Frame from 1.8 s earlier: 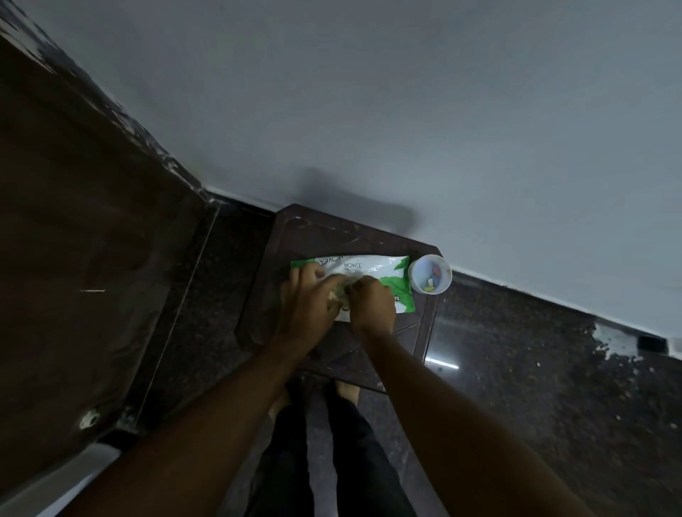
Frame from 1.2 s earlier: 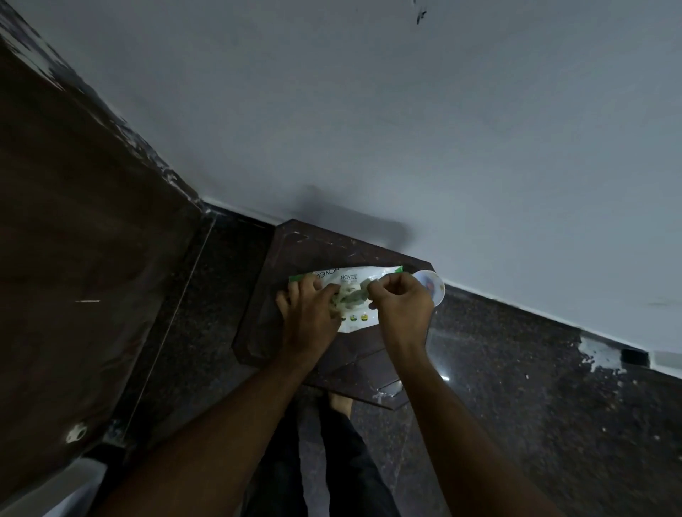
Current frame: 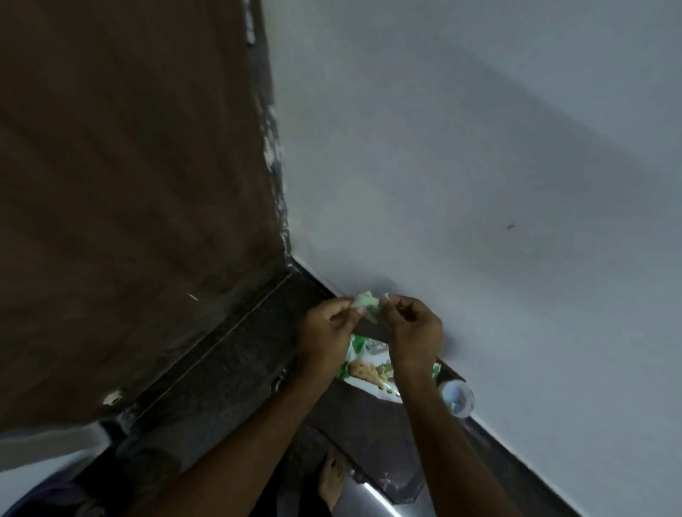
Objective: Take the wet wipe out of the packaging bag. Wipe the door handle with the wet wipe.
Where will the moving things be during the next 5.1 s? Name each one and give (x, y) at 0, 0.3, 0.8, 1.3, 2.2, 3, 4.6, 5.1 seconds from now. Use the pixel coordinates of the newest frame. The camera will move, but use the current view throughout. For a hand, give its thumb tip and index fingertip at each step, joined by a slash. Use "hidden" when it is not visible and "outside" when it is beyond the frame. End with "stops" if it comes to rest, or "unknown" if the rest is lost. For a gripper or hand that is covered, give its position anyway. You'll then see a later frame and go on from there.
light green wet wipe: (367, 305) (244, 298) outside outside outside outside outside outside
left hand: (356, 310)/(357, 302) (215, 301)/(214, 287) outside outside outside outside outside outside
right hand: (383, 301)/(382, 302) (274, 291)/(264, 285) outside outside outside outside outside outside

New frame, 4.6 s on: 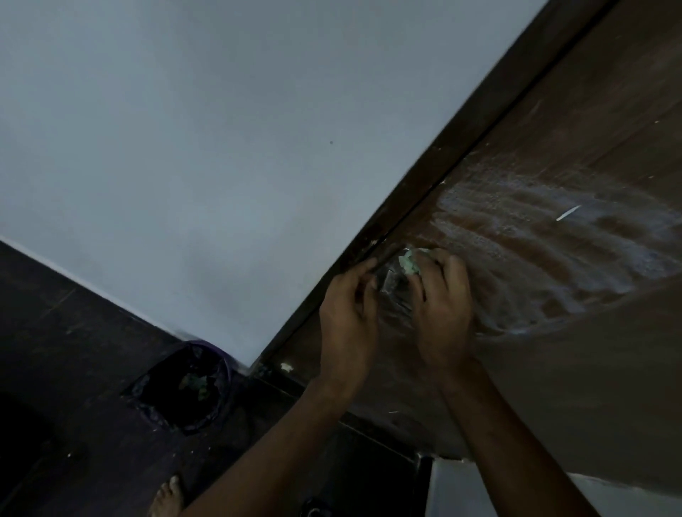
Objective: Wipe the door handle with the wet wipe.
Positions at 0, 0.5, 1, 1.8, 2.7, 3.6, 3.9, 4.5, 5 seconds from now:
light green wet wipe: (410, 260) (393, 259) (375, 279) (380, 301) (409, 291) (417, 281) (414, 255) (409, 287) (404, 287)
left hand: (371, 282)/(374, 259) (380, 281)/(382, 253) (369, 281)/(369, 263) (372, 303)/(375, 295) (377, 279)/(382, 268) (373, 280)/(383, 267) (378, 279)/(393, 256) (368, 284)/(378, 268) (390, 316)/(401, 315)
right hand: (418, 267)/(421, 249) (395, 278)/(389, 263) (425, 298)/(415, 289) (377, 309)/(370, 304) (395, 295)/(397, 301) (422, 289)/(424, 284) (423, 264)/(428, 250) (412, 285)/(418, 279) (410, 283)/(415, 281)

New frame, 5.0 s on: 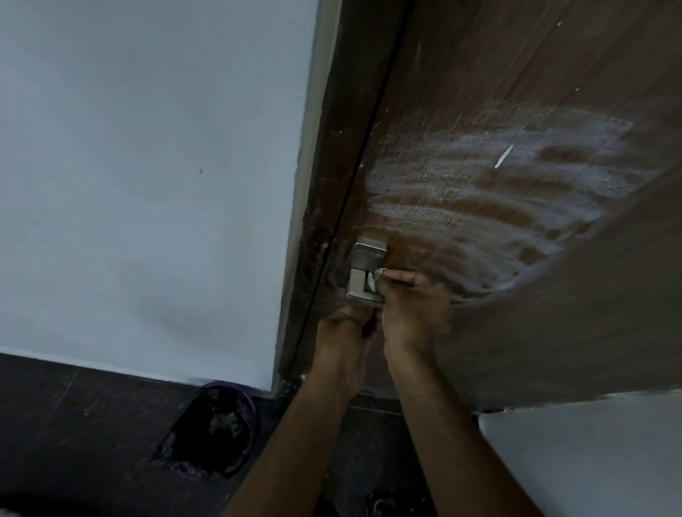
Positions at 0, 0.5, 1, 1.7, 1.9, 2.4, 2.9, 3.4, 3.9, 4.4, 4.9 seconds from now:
light green wet wipe: (374, 279) (333, 293) (336, 282) (352, 272) (349, 288) (355, 277) (369, 286) (381, 294) (424, 304) (422, 296) (416, 308)
left hand: (370, 312)/(380, 307) (342, 301)/(343, 294) (327, 287)/(323, 272) (337, 278)/(336, 259) (336, 297)/(337, 278) (335, 295)/(337, 279) (333, 295)/(336, 275) (342, 297)/(344, 277) (349, 308)/(350, 290) (348, 303)/(351, 286) (345, 305)/(345, 286)
right hand: (379, 272)/(382, 269) (398, 271)/(397, 263) (385, 282)/(384, 273) (384, 284)/(381, 271) (376, 297)/(376, 271) (366, 306)/(366, 281) (354, 294)/(347, 284) (398, 331)/(398, 300) (430, 320)/(436, 306) (429, 312)/(429, 308) (397, 319)/(404, 312)

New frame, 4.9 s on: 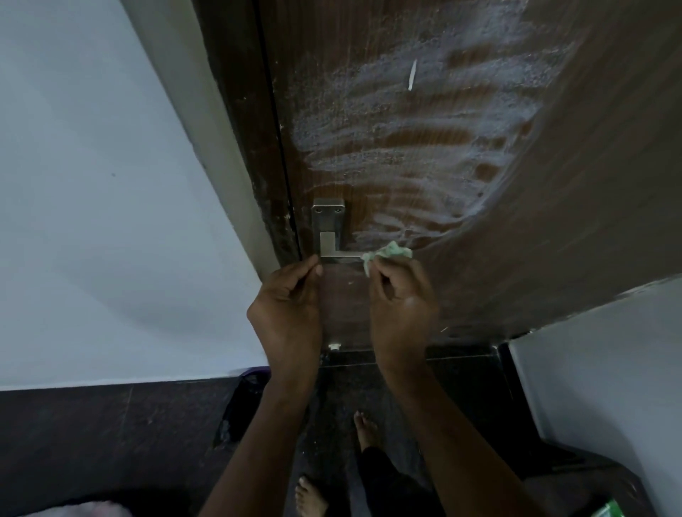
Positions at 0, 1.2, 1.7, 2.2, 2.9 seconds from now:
light green wet wipe: (388, 254) (406, 254) (335, 268) (328, 260) (350, 248)
left hand: (316, 268)/(312, 250) (322, 283)/(316, 264) (304, 284)/(303, 258) (297, 287)/(287, 260) (297, 293)/(292, 264)
right hand: (372, 269)/(378, 260) (405, 266)/(413, 257) (329, 273)/(316, 268) (323, 265)/(315, 253) (342, 264)/(336, 255)

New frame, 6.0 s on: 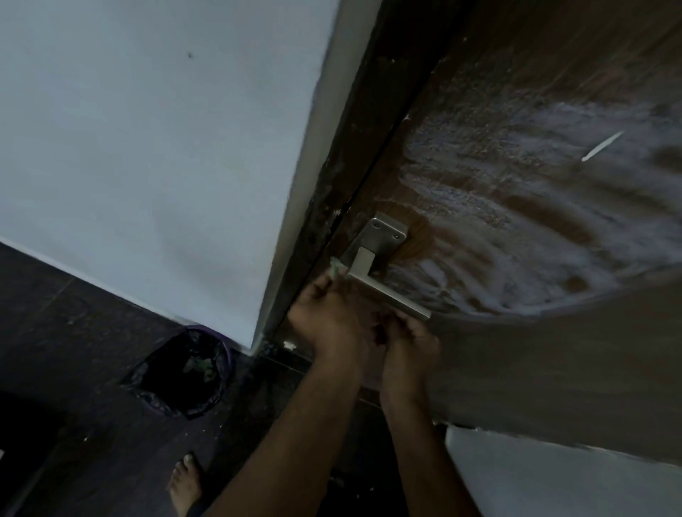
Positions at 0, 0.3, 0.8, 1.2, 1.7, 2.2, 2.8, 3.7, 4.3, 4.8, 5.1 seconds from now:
light green wet wipe: (338, 268) (340, 272) (337, 244) (355, 214) (382, 202) (384, 192) (465, 24) (410, 9) (333, 181) (334, 202) (327, 236)
left hand: (349, 281)/(343, 273) (354, 284)/(357, 274) (350, 262)/(346, 249) (359, 231)/(365, 209) (366, 224)/(383, 190) (389, 235)/(366, 174) (389, 190)/(378, 112) (336, 260)/(338, 201) (326, 257)/(322, 224) (346, 233)/(336, 211) (327, 247)/(324, 243)
right hand: (384, 317)/(378, 313) (378, 314)/(371, 309) (411, 344)/(408, 329) (389, 264)/(409, 228) (406, 222)/(413, 197) (383, 232)/(388, 206) (497, 64)/(505, 39) (447, 46)/(440, 34) (337, 201)/(337, 194) (378, 229)/(364, 207) (386, 270)/(369, 257)

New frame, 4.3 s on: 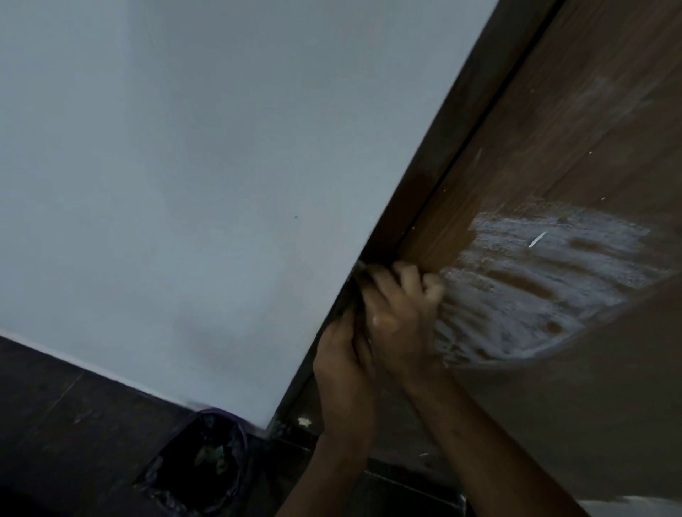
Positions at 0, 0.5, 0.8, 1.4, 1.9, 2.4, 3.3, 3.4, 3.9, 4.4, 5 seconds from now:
light green wet wipe: (360, 268) (361, 283) (352, 308) (345, 325) (373, 289) (344, 327) (357, 293) (346, 319) (361, 346) (359, 336) (430, 374)
left hand: (360, 325)/(354, 300) (372, 305)/(362, 289) (354, 317)/(350, 314) (344, 335)/(349, 342) (369, 314)/(366, 301) (340, 334)/(338, 329) (358, 297)/(360, 292) (348, 325)/(352, 322) (364, 350)/(367, 353) (366, 350)/(373, 343) (365, 357)/(370, 352)
right hand: (366, 282)/(363, 276) (398, 300)/(385, 284) (408, 331)/(393, 322) (404, 341)/(389, 334) (408, 335)/(391, 331) (410, 329)/(393, 326) (413, 337)/(398, 323) (411, 337)/(396, 324) (406, 349)/(390, 338) (370, 351)/(360, 350) (416, 370)/(422, 369)

